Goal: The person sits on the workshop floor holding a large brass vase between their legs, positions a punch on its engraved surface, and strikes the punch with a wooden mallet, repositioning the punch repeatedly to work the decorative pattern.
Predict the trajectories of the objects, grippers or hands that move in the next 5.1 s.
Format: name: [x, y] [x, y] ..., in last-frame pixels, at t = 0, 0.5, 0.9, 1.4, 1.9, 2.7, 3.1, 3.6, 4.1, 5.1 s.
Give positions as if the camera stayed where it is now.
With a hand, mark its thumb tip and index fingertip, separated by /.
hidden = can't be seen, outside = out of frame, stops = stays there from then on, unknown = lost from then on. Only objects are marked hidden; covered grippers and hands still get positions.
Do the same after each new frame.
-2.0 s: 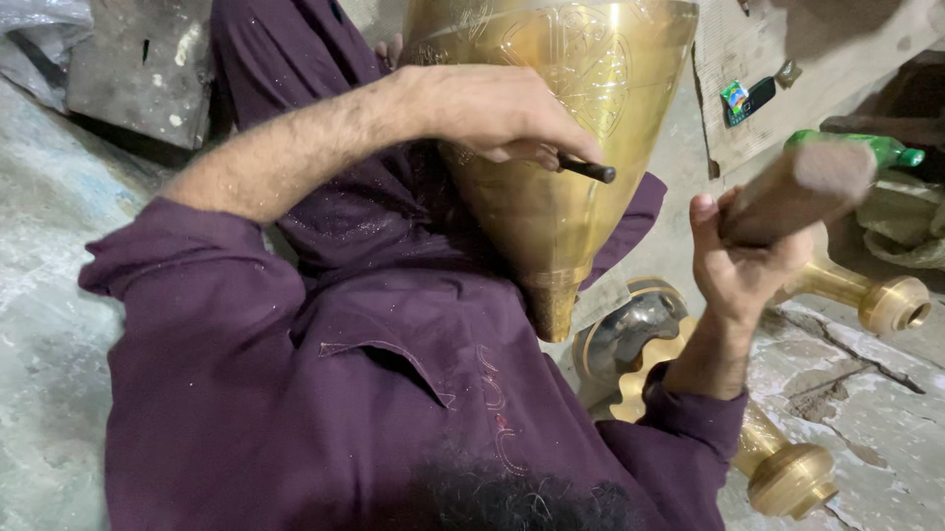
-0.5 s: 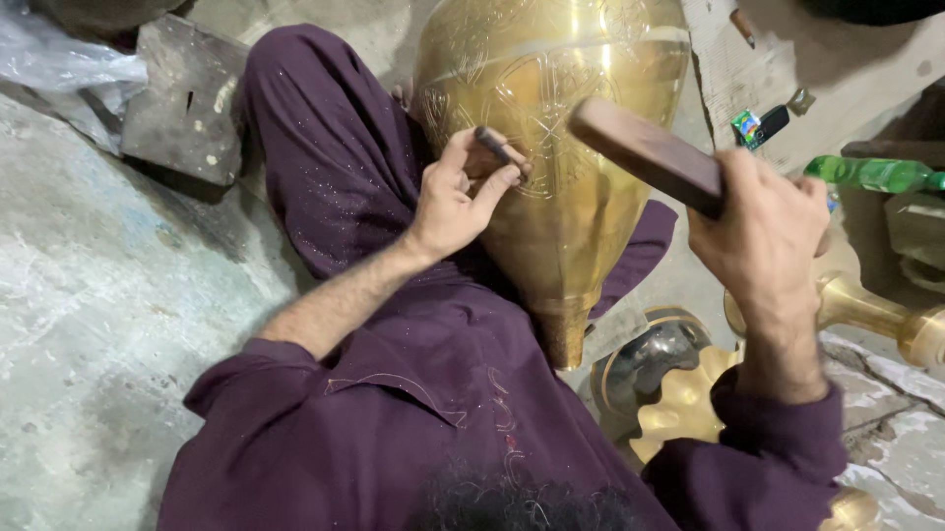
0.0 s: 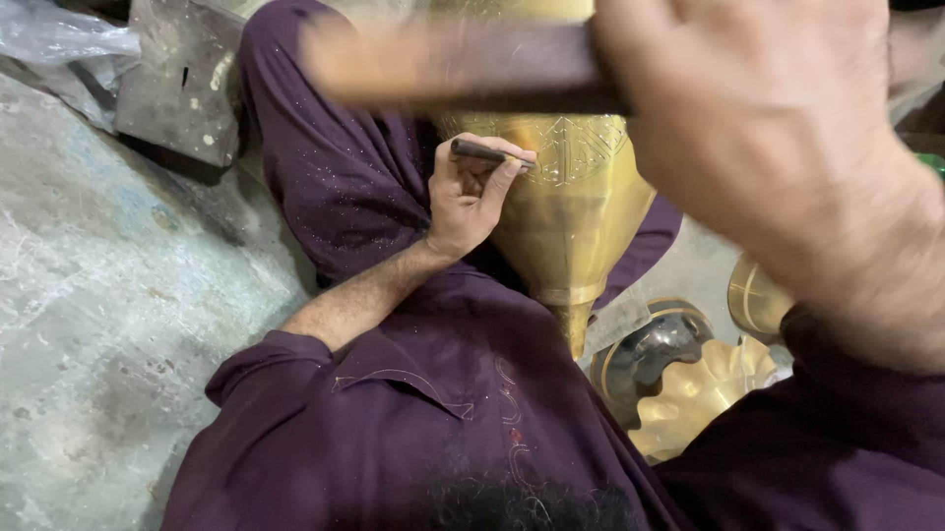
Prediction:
dark metal punch: [487, 153] [517, 144] [553, 129] [563, 169] [571, 193] [530, 101] [580, 118] [596, 120] [589, 121] [600, 104]
wooden mallet stick: [495, 66] [586, 90] [694, 124] [717, 220] [653, 239] [764, 348] [796, 213] [832, 94] [785, 121] [828, 99]
left hand: [512, 164]/[488, 138] [530, 163]/[526, 123] [539, 160]/[565, 109] [543, 181]/[579, 163] [540, 194]/[593, 197] [527, 133]/[550, 88] [562, 150]/[591, 97] [571, 146]/[611, 101] [570, 148]/[608, 101] [574, 134]/[612, 76]
right hand: [672, 81]/[668, 56] [715, 58]/[726, 48] [708, 169]/[755, 155] [684, 235]/[737, 226] [681, 251]/[694, 241] [678, 289]/[711, 286] [664, 202]/[715, 183] [716, 154]/[753, 139] [750, 167]/[808, 157] [724, 160]/[775, 126]

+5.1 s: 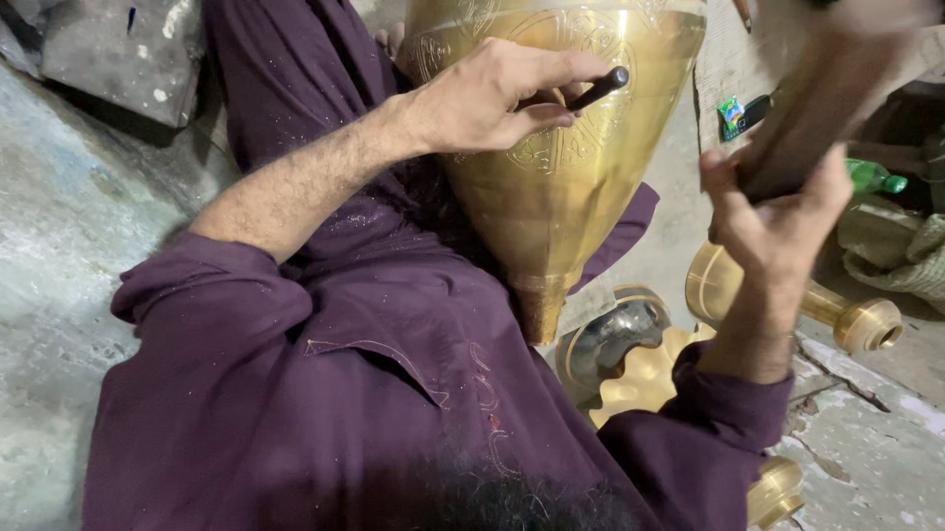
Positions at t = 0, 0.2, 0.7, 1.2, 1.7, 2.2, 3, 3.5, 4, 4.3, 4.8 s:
dark metal punch: [596, 91] [601, 97] [607, 133] [600, 143] [603, 138] [583, 117] [550, 103] [541, 100] [517, 98] [515, 113] [526, 124]
wooden mallet stick: [812, 106] [772, 100] [708, 178] [691, 183] [768, 188] [717, 147] [738, 64] [670, 62] [670, 35] [557, 58] [575, 73]
left hand: [566, 120]/[612, 64] [568, 123]/[615, 73] [574, 153]/[631, 128] [564, 153]/[625, 138] [567, 154]/[626, 129] [555, 136]/[601, 99] [545, 133]/[559, 84] [537, 128]/[546, 76] [532, 131]/[524, 81] [527, 135]/[516, 92] [532, 139]/[529, 104]
right hand: [709, 158]/[760, 128] [728, 148]/[789, 135] [693, 194]/[743, 191] [679, 202]/[718, 193] [688, 198]/[740, 192] [714, 180]/[758, 153] [758, 120]/[799, 65] [753, 114]/[749, 56] [724, 82]/[722, 27] [627, 79]/[683, 12] [678, 73]/[705, 21]

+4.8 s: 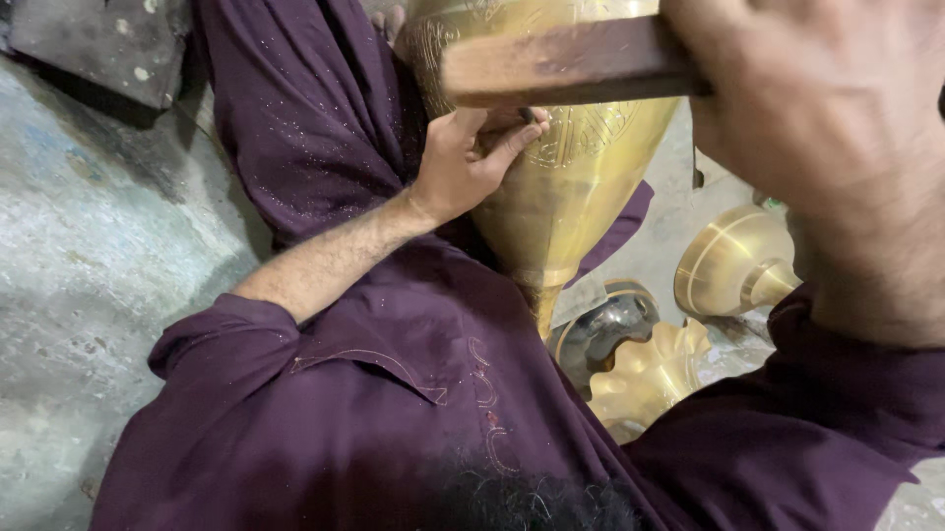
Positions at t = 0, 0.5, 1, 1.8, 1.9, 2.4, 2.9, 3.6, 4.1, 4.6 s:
dark metal punch: [529, 117] [543, 101] [541, 123] [581, 110] [583, 117] [592, 109] [591, 107] [593, 111] stops
wooden mallet stick: [583, 65] [632, 39] [660, 102] [663, 171] [682, 166] [666, 144] [710, 139] [831, 146] [788, 147] [825, 136]
left hand: [534, 132]/[532, 96] [538, 135]/[550, 80] [542, 141]/[571, 93] [548, 130]/[593, 91] [548, 135]/[599, 101] [564, 135]/[598, 88] [559, 131]/[598, 91] [564, 132]/[606, 96] [560, 137]/[611, 102] [554, 137]/[605, 96]
right hand: [688, 69]/[719, 17] [727, 86]/[738, 44] [747, 116]/[752, 90] [662, 209]/[694, 190] [685, 199]/[718, 184] [675, 183]/[705, 163] [715, 172]/[775, 163] [740, 166]/[798, 142] [723, 180]/[768, 158] [748, 155]/[760, 139]

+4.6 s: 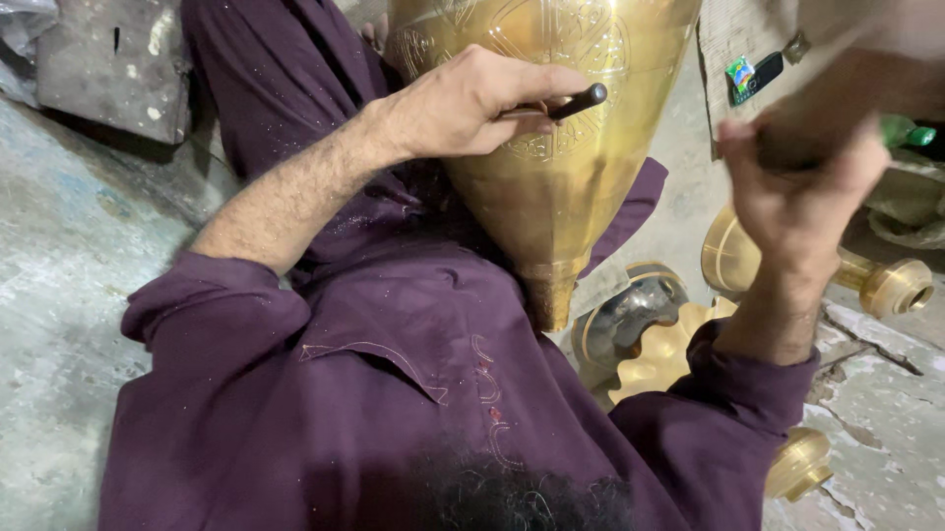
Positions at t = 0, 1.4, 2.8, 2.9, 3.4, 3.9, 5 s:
dark metal punch: [577, 103] [545, 84] [559, 110] [566, 107] [530, 62] [461, 62] [553, 113]
wooden mallet stick: [834, 96] [655, 38] [675, 90] [815, 75] [785, 99] [660, 175] [772, 97]
large engraved brass vase: [543, 133] [543, 133] [543, 133] [543, 133] [543, 133] [551, 123] [582, 166]
left hand: [547, 129]/[592, 83] [536, 120]/[551, 64] [545, 133]/[571, 90] [548, 132]/[580, 85] [535, 99]/[556, 47] [482, 99]/[483, 46] [564, 126]/[555, 101]
right hand: [754, 125]/[763, 107] [707, 74]/[766, 17] [723, 92]/[755, 70] [714, 110]/[764, 80] [702, 132]/[754, 98] [619, 158]/[634, 152] [711, 124]/[713, 125]

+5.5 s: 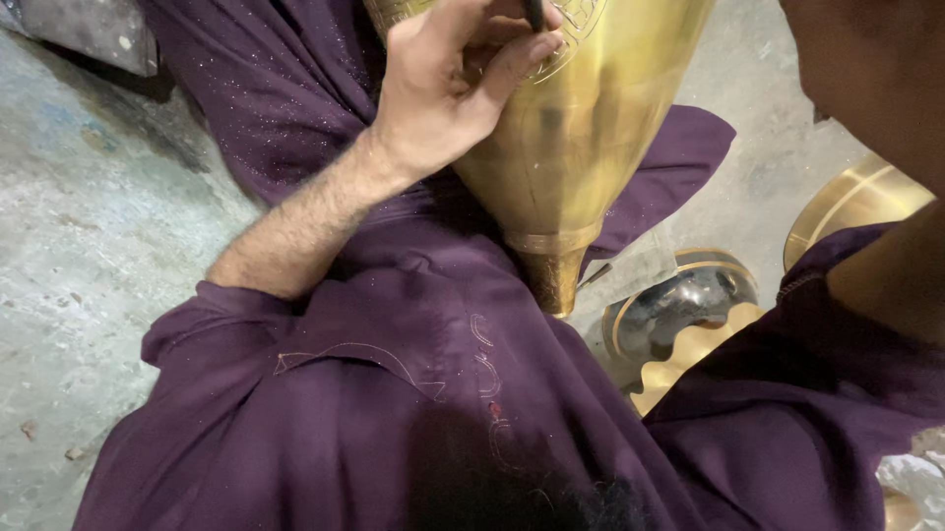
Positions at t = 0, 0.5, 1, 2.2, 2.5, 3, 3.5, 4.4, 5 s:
dark metal punch: [534, 15] [605, 13] [644, 68] outside outside [530, 32] [527, 51] [491, 27] [535, 70]
wooden mallet stick: [865, 16] [840, 28] [802, 105] [730, 177] [782, 148] [701, 118] [912, 12] outside [692, 70]
large engraved brass vase: [561, 96] [561, 96] [561, 96] [567, 54] [562, 63] stops
left hand: [542, 43]/outside [563, 58]/[576, 10] [592, 77]/[660, 55] [454, 19]/outside [477, 32]/outside [514, 78]/outside [511, 87]/[525, 31] [503, 71]/outside [518, 96]/[557, 54]
right hand: [768, 25]/[772, 23] [788, 68]/[813, 23] [744, 108]/[809, 84] [650, 178]/[680, 176] [666, 189]/[711, 169] [699, 171]/[744, 158] [847, 157]/[878, 108] [874, 53]/outside [806, 94]/[836, 64]

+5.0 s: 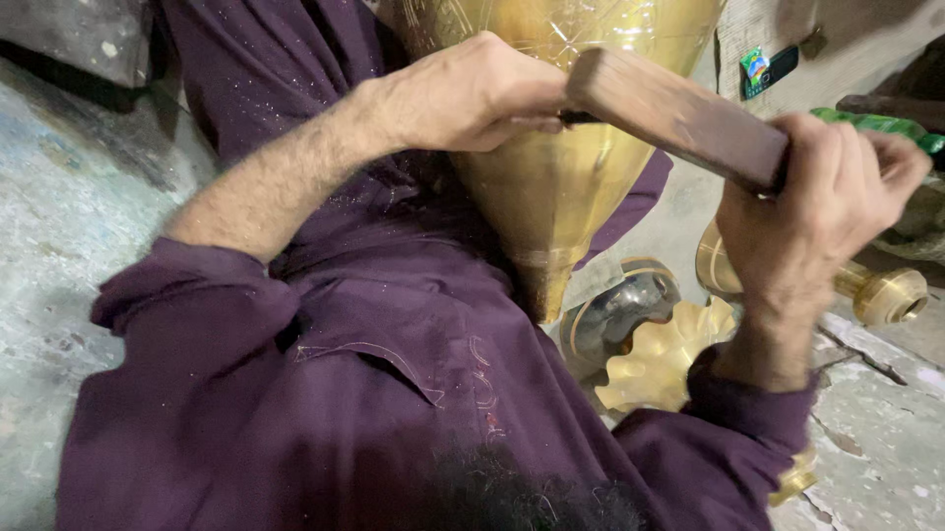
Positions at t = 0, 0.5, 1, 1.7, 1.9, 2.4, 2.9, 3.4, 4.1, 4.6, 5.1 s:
dark metal punch: [576, 115] [621, 139] [575, 91] [556, 93] [515, 50] outside outside outside outside outside outside
wooden mallet stick: [682, 121] [697, 172] [687, 129] [757, 110] [732, 72] [755, 98] [752, 48] [881, 65] outside outside outside
left hand: [555, 134]/[600, 105] [555, 126]/[633, 139] [549, 120]/[584, 73] [541, 122]/[561, 75] [521, 90]/[528, 41] outside outside outside outside outside outside
right hand: [763, 145]/[792, 128] [667, 191]/[706, 190] [714, 179]/[745, 161] [789, 174]/[827, 128] [817, 146]/[851, 109] [716, 156]/[767, 130] [739, 112]/[799, 80] [798, 73]/[859, 39] [786, 62]/[865, 12] [815, 36]/outside outside

